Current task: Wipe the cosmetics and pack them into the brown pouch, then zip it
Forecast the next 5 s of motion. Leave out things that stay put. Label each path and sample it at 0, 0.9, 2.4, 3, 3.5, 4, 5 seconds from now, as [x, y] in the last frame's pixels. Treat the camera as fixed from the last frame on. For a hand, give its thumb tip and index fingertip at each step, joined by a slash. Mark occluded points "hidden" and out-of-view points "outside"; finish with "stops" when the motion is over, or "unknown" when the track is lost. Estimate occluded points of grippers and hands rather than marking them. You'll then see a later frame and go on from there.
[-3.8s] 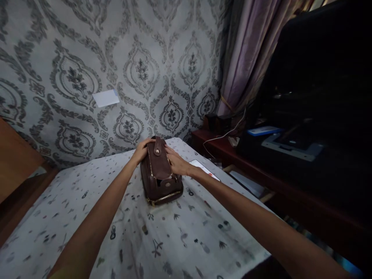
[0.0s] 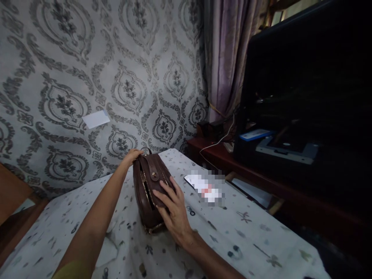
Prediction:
right hand: [160, 203]/[152, 192] [159, 206]/[147, 197] [162, 202]/[156, 188] [162, 203]/[155, 188] [161, 202]/[156, 188] [160, 203]/[155, 188] [162, 204]/[153, 191]

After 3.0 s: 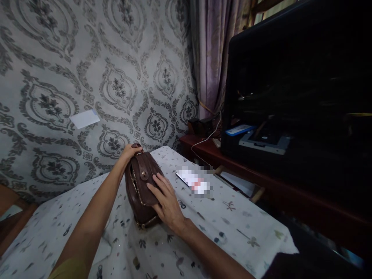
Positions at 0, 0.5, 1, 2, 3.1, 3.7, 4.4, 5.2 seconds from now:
left hand: [143, 148]/[141, 150] [133, 153]/[132, 155] [132, 150]/[132, 150] [147, 153]/[142, 152] [146, 149]/[143, 151] [135, 155]/[130, 158] unknown
right hand: [153, 198]/[146, 184] [152, 198]/[147, 184] [151, 198]/[146, 184] [153, 199]/[144, 187] [153, 199]/[145, 187] [153, 198]/[145, 187] [145, 203]/[129, 192] [147, 201]/[130, 193]

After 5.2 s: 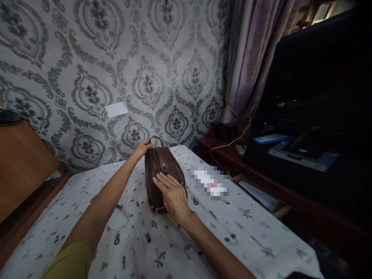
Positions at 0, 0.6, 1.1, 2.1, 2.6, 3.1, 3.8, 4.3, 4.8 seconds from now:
left hand: [153, 142]/[152, 142] [155, 146]/[155, 140] [166, 147]/[161, 145] stops
right hand: [165, 188]/[151, 178] [164, 189]/[152, 179] [165, 190]/[165, 168] [159, 166]/[163, 158] [151, 163]/[159, 155] stops

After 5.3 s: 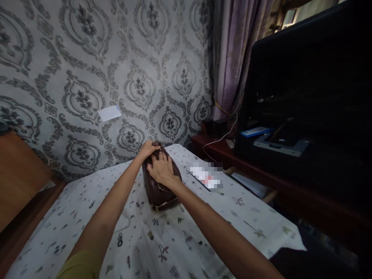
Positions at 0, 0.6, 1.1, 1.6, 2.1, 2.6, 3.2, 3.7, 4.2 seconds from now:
left hand: [159, 147]/[156, 149] [148, 149]/[146, 151] [149, 147]/[146, 148] [148, 150]/[146, 152] [161, 148]/[159, 149] [160, 146]/[157, 149] [161, 149]/[158, 151] [149, 151]/[146, 153] [148, 151]/[146, 154]

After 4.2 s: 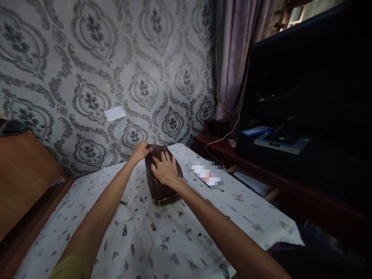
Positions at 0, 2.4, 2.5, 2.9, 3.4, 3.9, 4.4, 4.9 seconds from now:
left hand: [151, 149]/[149, 152] [156, 152]/[152, 153] [153, 152]/[151, 154] [151, 152]/[151, 154] [153, 154]/[153, 156] [166, 148]/[163, 149] stops

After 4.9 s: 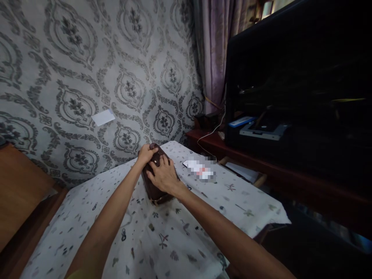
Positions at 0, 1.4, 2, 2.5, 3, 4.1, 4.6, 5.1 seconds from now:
left hand: [157, 149]/[154, 152] [152, 154]/[149, 155] [145, 158]/[143, 161] [148, 157]/[148, 156] unknown
right hand: [148, 171]/[151, 163] [149, 173]/[150, 162] [148, 173]/[148, 163] [149, 176]/[151, 163] [150, 178]/[152, 165] stops

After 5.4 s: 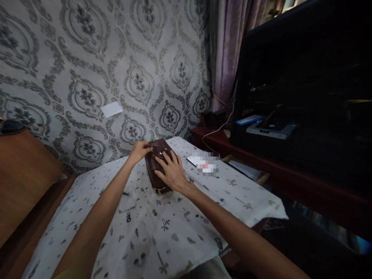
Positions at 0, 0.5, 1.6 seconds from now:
left hand: [152, 149]/[151, 150] [153, 150]/[152, 152] [166, 145]/[162, 147]

